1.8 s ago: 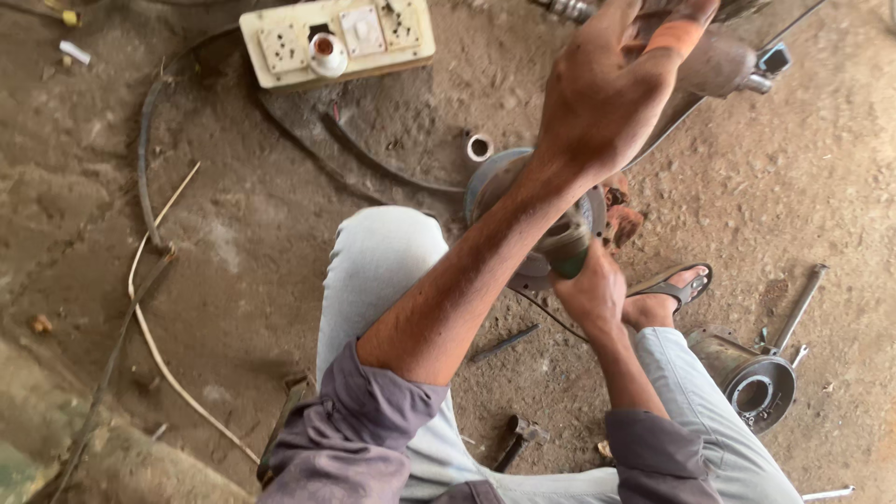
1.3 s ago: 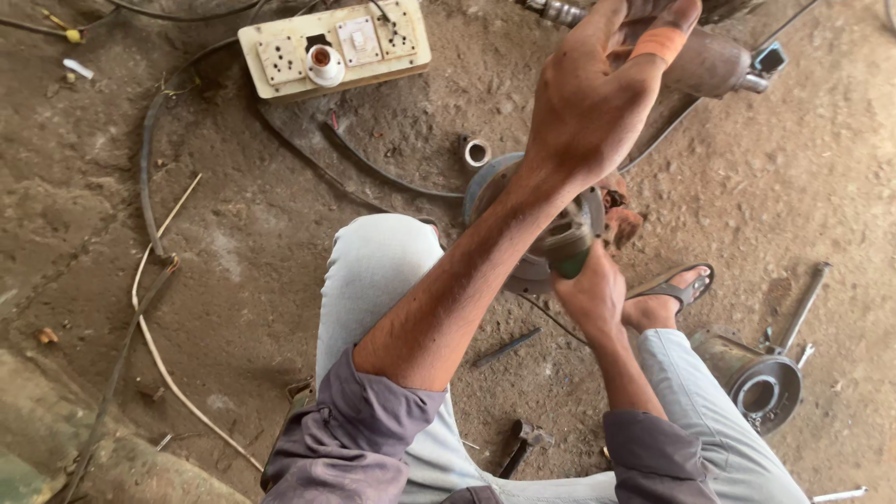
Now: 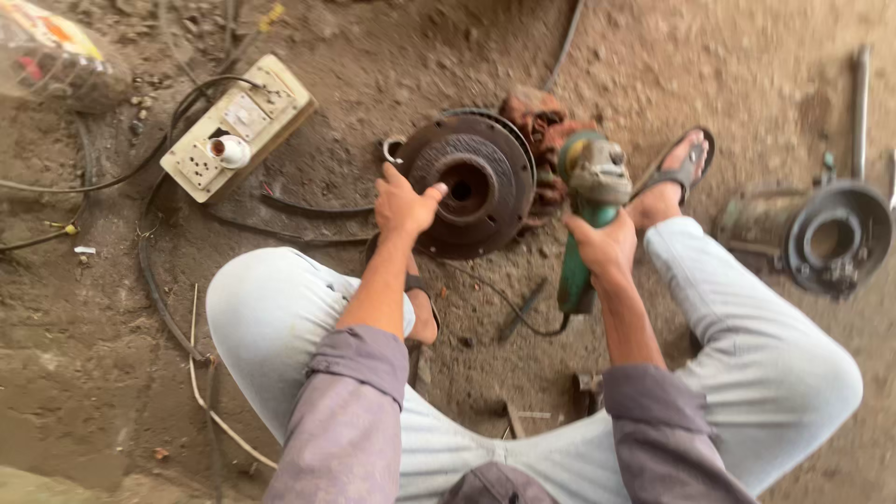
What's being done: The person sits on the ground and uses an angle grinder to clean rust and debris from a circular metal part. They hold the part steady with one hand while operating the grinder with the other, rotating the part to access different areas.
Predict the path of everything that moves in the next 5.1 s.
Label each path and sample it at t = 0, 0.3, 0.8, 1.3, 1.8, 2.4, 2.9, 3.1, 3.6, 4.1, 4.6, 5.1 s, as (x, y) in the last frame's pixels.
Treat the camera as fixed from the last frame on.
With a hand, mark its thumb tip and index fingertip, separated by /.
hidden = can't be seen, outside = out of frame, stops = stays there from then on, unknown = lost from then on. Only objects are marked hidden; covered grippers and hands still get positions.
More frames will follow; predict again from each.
green angle grinder: (594, 207) (592, 179) (578, 182) (563, 181) (564, 182) (560, 184) (555, 174) (549, 176) (543, 187) (544, 190) (546, 196) (549, 203)
rusty round metal flange: (463, 188) (457, 167) (482, 159) (500, 163) stops
left hand: (443, 186)/(381, 162) (439, 171)/(378, 178) (482, 169)/(493, 192) (384, 105)/(369, 101) outside outside outside outside outside outside outside outside
right hand: (570, 217)/(589, 208) (568, 189)/(588, 181) (555, 195)/(579, 184) (542, 197)/(572, 182) (544, 200)/(578, 183) (549, 206)/(573, 177) (545, 197)/(568, 167) (543, 204)/(564, 169) (542, 212)/(557, 175) (545, 214)/(556, 174) (546, 219)/(555, 184) (548, 229)/(559, 188)

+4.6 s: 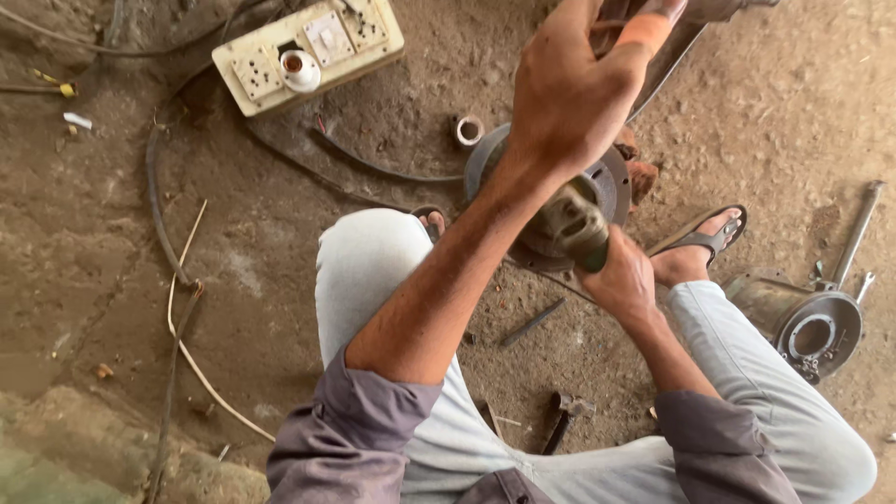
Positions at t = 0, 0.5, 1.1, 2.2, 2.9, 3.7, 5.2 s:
green angle grinder: (585, 242) (584, 249) (596, 233) (606, 225) (591, 221) (597, 217) (599, 238)
left hand: (651, 13)/outside (647, 16)/(641, 4) (561, 30)/(571, 21) outside outside/(634, 13) outside/(617, 43) (493, 25)/(448, 10)
right hand: (579, 263)/(597, 234) (576, 272)/(598, 238) (575, 250)/(607, 239) (583, 236)/(616, 225) (577, 239)/(610, 220) (582, 238)/(615, 220) (582, 259)/(607, 226)

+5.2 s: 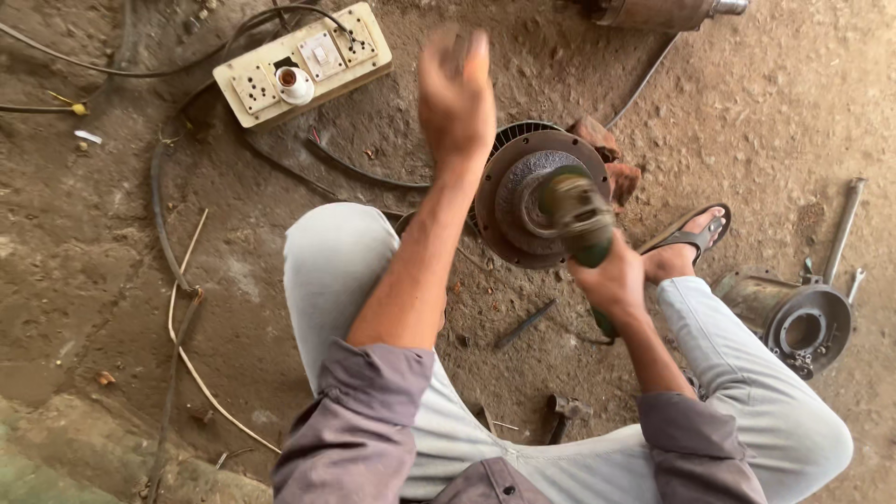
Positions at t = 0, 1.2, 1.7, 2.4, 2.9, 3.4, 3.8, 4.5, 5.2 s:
green angle grinder: (588, 239) (607, 257) (586, 228) (562, 219) (557, 225) (563, 228) (564, 213) (592, 200) (558, 204)
rusty round metal flange: (542, 199) (534, 203) (537, 203) (533, 201) (533, 201) (528, 199) (529, 198) (526, 191) (528, 186)
left hand: (477, 46)/(438, 36) (473, 187)/(454, 181) (464, 209)/(473, 219) (454, 212)/(470, 225) (447, 209)/(476, 232) (438, 193)/(464, 207) (450, 211)/(466, 222) (443, 196)/(456, 203) (449, 178)/(461, 184)
right hand: (573, 260)/(595, 229) (585, 259)/(605, 251) (565, 238)/(595, 224) (557, 241)/(580, 219) (562, 247)/(578, 222) (559, 254)/(578, 229) (558, 235)/(579, 211) (575, 217)/(603, 197) (558, 227)/(576, 200)

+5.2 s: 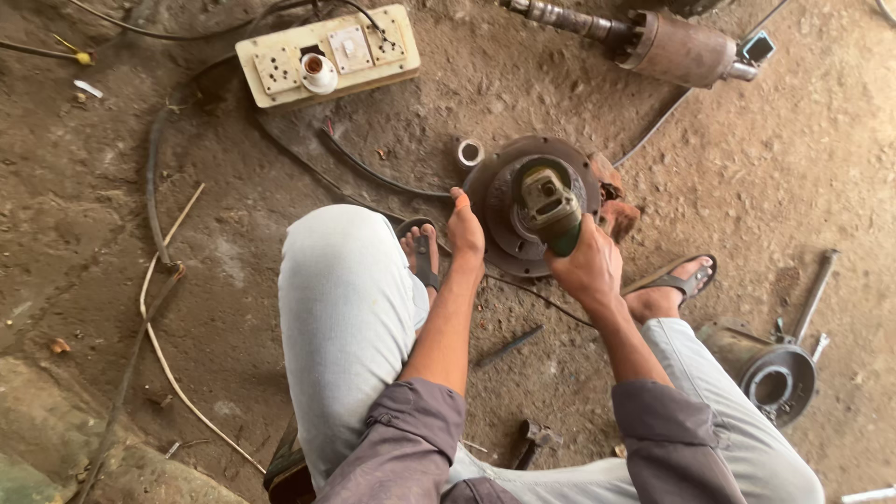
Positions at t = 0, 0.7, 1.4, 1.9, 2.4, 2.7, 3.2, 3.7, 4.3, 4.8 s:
green angle grinder: (559, 230) (590, 215) (586, 288) (574, 272) (580, 250) (582, 247) (584, 258) (582, 259) (591, 274) (607, 274)
rusty round metal flange: (532, 207) (532, 205) (517, 200) (513, 201) (514, 204) (516, 205) (520, 205) stops
left hand: (455, 187)/(464, 195) (449, 203)/(467, 217) (462, 169)/(443, 171) (461, 175)/(438, 176) (465, 180)/(438, 180) (468, 183)/(440, 182) (475, 184)/(444, 184) (476, 214)/(439, 226) (494, 229)/(461, 255) (491, 229)/(467, 260)
right hand: (556, 252)/(576, 228) (576, 231)/(600, 213) (565, 288)/(585, 285) (556, 277)/(577, 274) (562, 261)/(589, 257) (566, 256)/(596, 250) (570, 265)/(597, 259) (562, 269)/(590, 264) (569, 279)/(596, 274) (585, 279)/(609, 275)

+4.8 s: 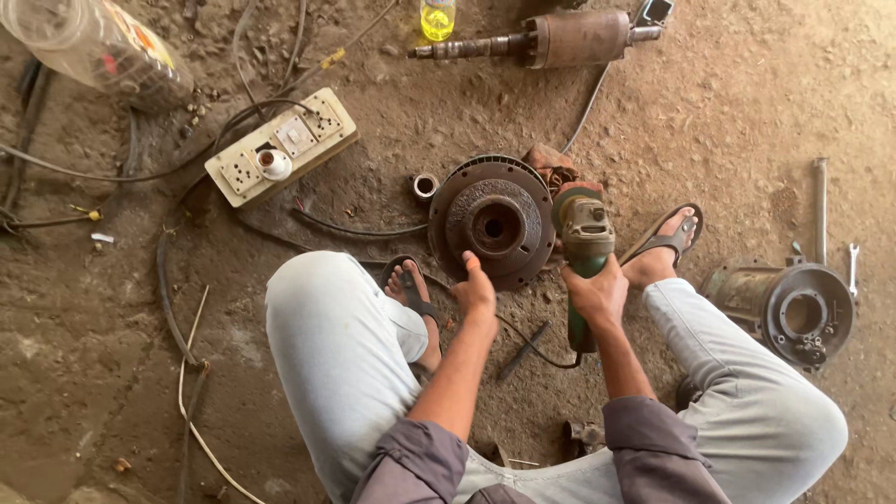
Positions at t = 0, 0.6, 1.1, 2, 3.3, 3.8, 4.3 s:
green angle grinder: (587, 258) (566, 268) (555, 216) (592, 278) (617, 252) (587, 288) (570, 295)
rusty round metal flange: (493, 225) (494, 230) (496, 235) (504, 230) (507, 235) (512, 229) (515, 234)
left hand: (467, 251)/(460, 286) (443, 238)/(437, 257) (438, 245)/(433, 261) (472, 266)/(483, 290) (452, 261)/(463, 282) (465, 267)/(465, 280) (464, 261)/(448, 253)
right hand: (566, 269)/(590, 257) (548, 279)/(573, 266) (545, 237)/(564, 216) (570, 285)/(594, 278) (594, 257)/(613, 248) (567, 294)/(586, 285) (550, 301)/(572, 291)

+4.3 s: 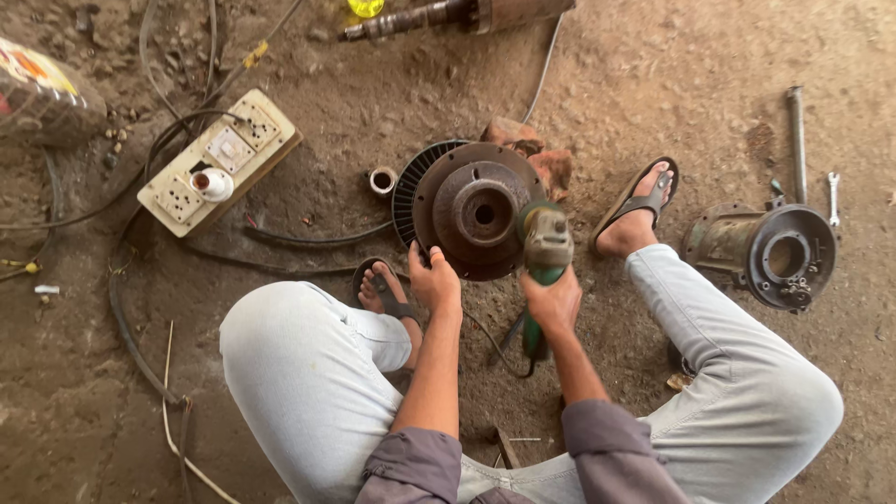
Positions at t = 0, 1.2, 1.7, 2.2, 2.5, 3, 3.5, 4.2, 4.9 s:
green angle grinder: (546, 267) (559, 263) (543, 254) (566, 204) (573, 253) (523, 266) (537, 205) (548, 263) (535, 239)
rusty round metal flange: (482, 211) (474, 194) (477, 200) (479, 199) (472, 188) (469, 189) (471, 196) (459, 196) (464, 205)
left hand: (432, 249)/(415, 242) (445, 236)/(456, 245) (419, 239)/(417, 245) (425, 229)/(428, 238) (440, 234)/(447, 245) (410, 231)/(410, 233) (419, 232)/(414, 234) (454, 249)/(460, 258) (431, 256)/(435, 263)
right hand: (526, 277)/(548, 262) (536, 270)/(558, 262) (521, 261)/(547, 249) (542, 210)/(564, 198) (551, 261)/(572, 250) (503, 275)/(529, 267) (519, 216)/(546, 203) (527, 274)/(553, 262) (517, 253)/(544, 238)

